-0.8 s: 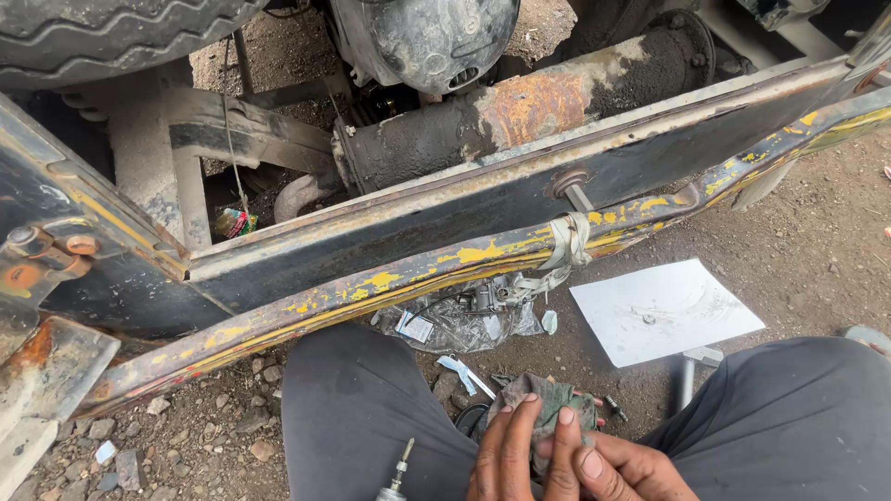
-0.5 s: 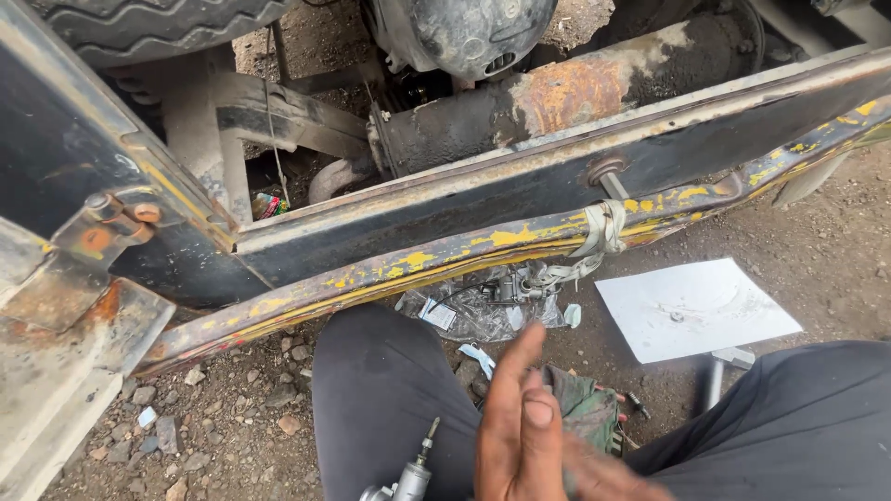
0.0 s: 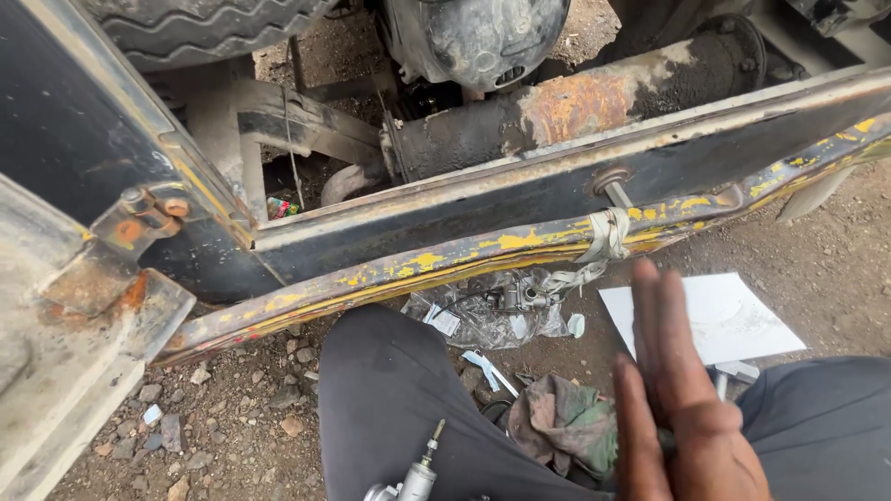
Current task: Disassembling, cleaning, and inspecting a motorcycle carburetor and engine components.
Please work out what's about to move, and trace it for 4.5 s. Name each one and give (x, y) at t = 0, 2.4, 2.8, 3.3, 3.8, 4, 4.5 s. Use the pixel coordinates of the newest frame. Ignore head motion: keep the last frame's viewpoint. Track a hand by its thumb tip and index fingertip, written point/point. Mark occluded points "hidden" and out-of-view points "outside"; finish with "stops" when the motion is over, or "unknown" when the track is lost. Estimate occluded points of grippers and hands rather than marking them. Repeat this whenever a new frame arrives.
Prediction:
dark grey putty piece: hidden hidden hidden (567, 464) (576, 453) (579, 449) (588, 439)

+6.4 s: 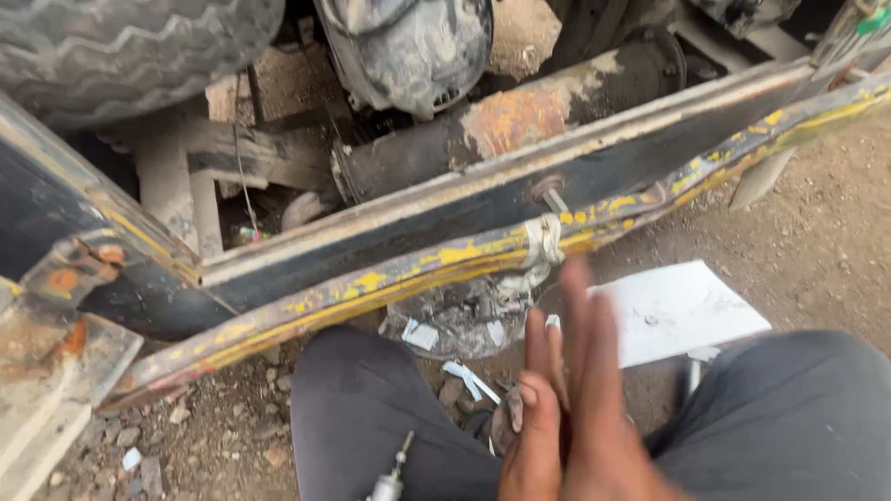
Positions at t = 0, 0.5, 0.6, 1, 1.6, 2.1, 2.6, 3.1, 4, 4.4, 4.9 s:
dark grey putty piece: hidden hidden (573, 478) (574, 489) (614, 474) hidden hidden hidden hidden hidden hidden
left hand: (505, 376)/(532, 331) (482, 370)/(558, 328) (512, 376)/(556, 331) (530, 383)/(589, 352) (560, 377)/(618, 383) (564, 396)/(601, 372) (601, 418)/(592, 363) unknown

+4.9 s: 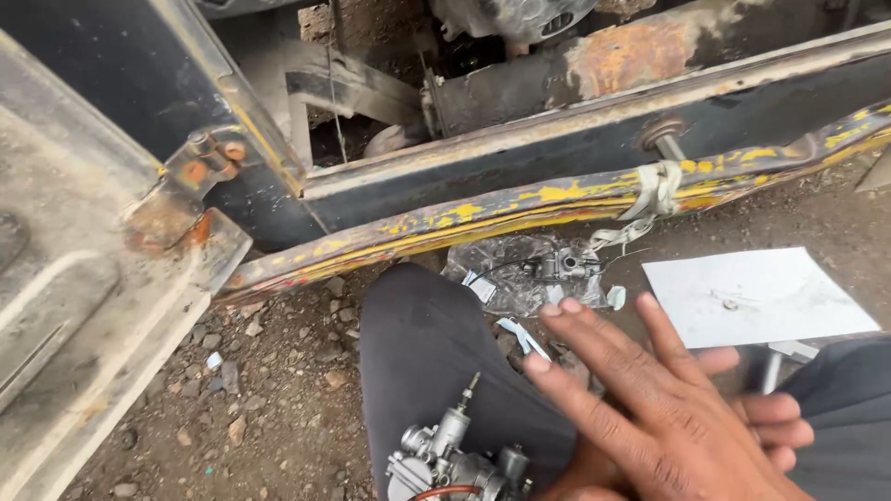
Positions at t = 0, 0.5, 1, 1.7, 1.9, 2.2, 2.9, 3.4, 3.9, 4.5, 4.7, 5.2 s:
silver metal carburetor: (443, 469) (443, 469) (443, 469) (443, 469) (443, 469) (443, 469) (451, 474) (445, 461) (421, 428) (400, 424) (393, 415) (395, 415)
dark grey putty piece: hidden (610, 452) (597, 422) (579, 382) (585, 339) (532, 375) (536, 423) (547, 430) (479, 392) (445, 415) (440, 416) (448, 409)
left hand: (630, 367)/(691, 340) (625, 367)/(629, 309) (549, 338)/(587, 290) (513, 311)/(622, 293) (610, 350)/(610, 330) (562, 385)/(563, 370) (433, 452)/(420, 459) (453, 482)/(420, 446) (449, 446)/(399, 382) (429, 432)/(390, 379) (420, 421)/(386, 376) (424, 421)/(386, 375)
right hand: (566, 411)/(545, 338) (653, 353)/(716, 259) (579, 408)/(619, 316) (603, 411)/(613, 378) (631, 378)/(637, 350) (575, 414)/(570, 379) (549, 436)/(533, 412) (554, 441)/(543, 409) (473, 405)/(466, 379) (470, 436)/(445, 406) (469, 441)/(442, 406) (463, 428)/(456, 399)

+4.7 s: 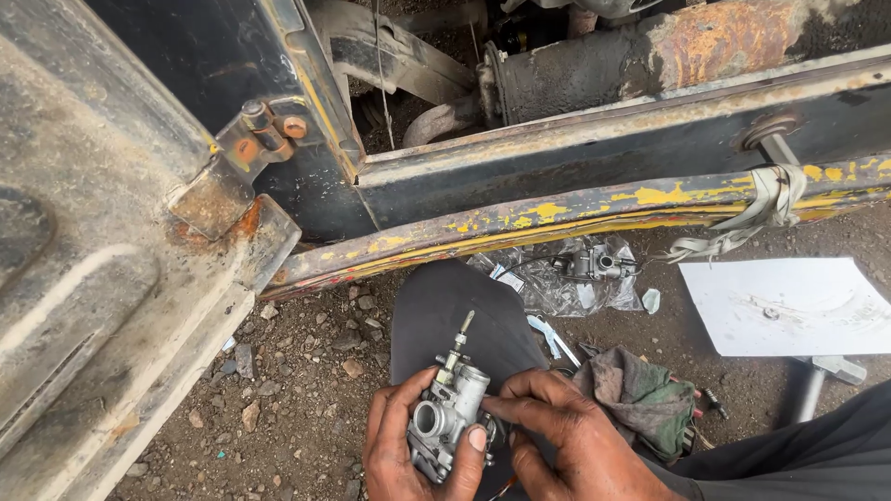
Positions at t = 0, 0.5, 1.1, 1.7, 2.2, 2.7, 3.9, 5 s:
silver metal carburetor: (447, 420) (450, 420) (451, 414) (451, 434) (461, 439) (464, 438) (446, 418) (446, 405)
dark grey putty piece: (490, 420) (496, 412) (495, 409) (496, 425) (497, 438) (498, 446) (481, 435) hidden
left hand: (472, 426)/(431, 372) (479, 427)/(433, 373) (468, 418)/(431, 371) (471, 444)/(430, 386) (474, 469)/(431, 395) (480, 472)/(436, 396) (445, 438)/(426, 375) (454, 396)/(441, 353)
right hand: (523, 449)/(492, 409) (514, 434)/(504, 401) (524, 493)/(495, 435) (526, 470)/(492, 404) (526, 491)/(491, 405) (529, 472)/(488, 419) (515, 478)/(492, 418) (520, 469)/(483, 429)

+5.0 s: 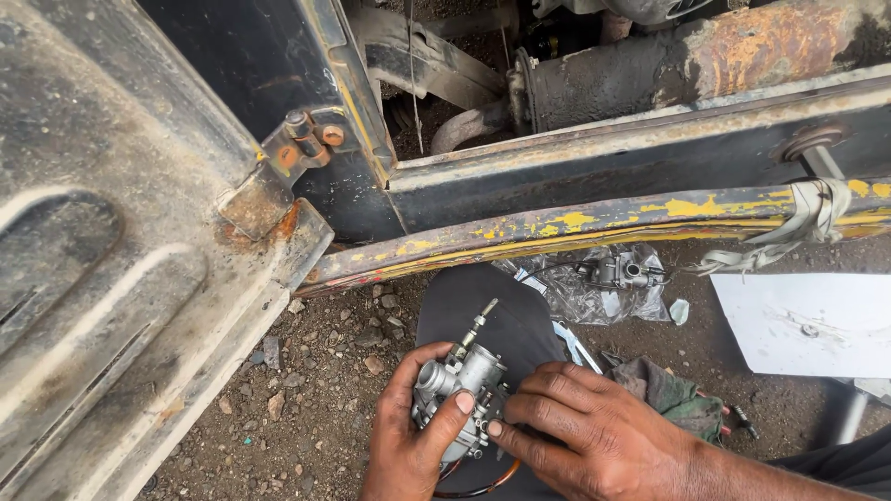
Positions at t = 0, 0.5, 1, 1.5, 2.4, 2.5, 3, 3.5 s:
silver metal carburetor: (458, 399) (460, 403) (465, 402) (466, 399) (476, 411) (468, 408) (468, 424) (472, 440)
dark grey putty piece: hidden (499, 410) (503, 417) (507, 415) (518, 420) (508, 424) (511, 430) (515, 439)
left hand: (467, 392)/(456, 352) (465, 404)/(447, 352) (468, 407)/(454, 354) (468, 404)/(454, 352) (482, 418)/(456, 361) (481, 419)/(457, 359) (477, 434)/(453, 370) (478, 451)/(456, 381)
right hand: (530, 465)/(494, 425) (546, 437)/(536, 381) (530, 453)/(519, 397) (551, 455)/(541, 388) (563, 461)/(542, 395) (558, 464)/(531, 400) (547, 476)/(511, 367) (546, 468)/(504, 372)

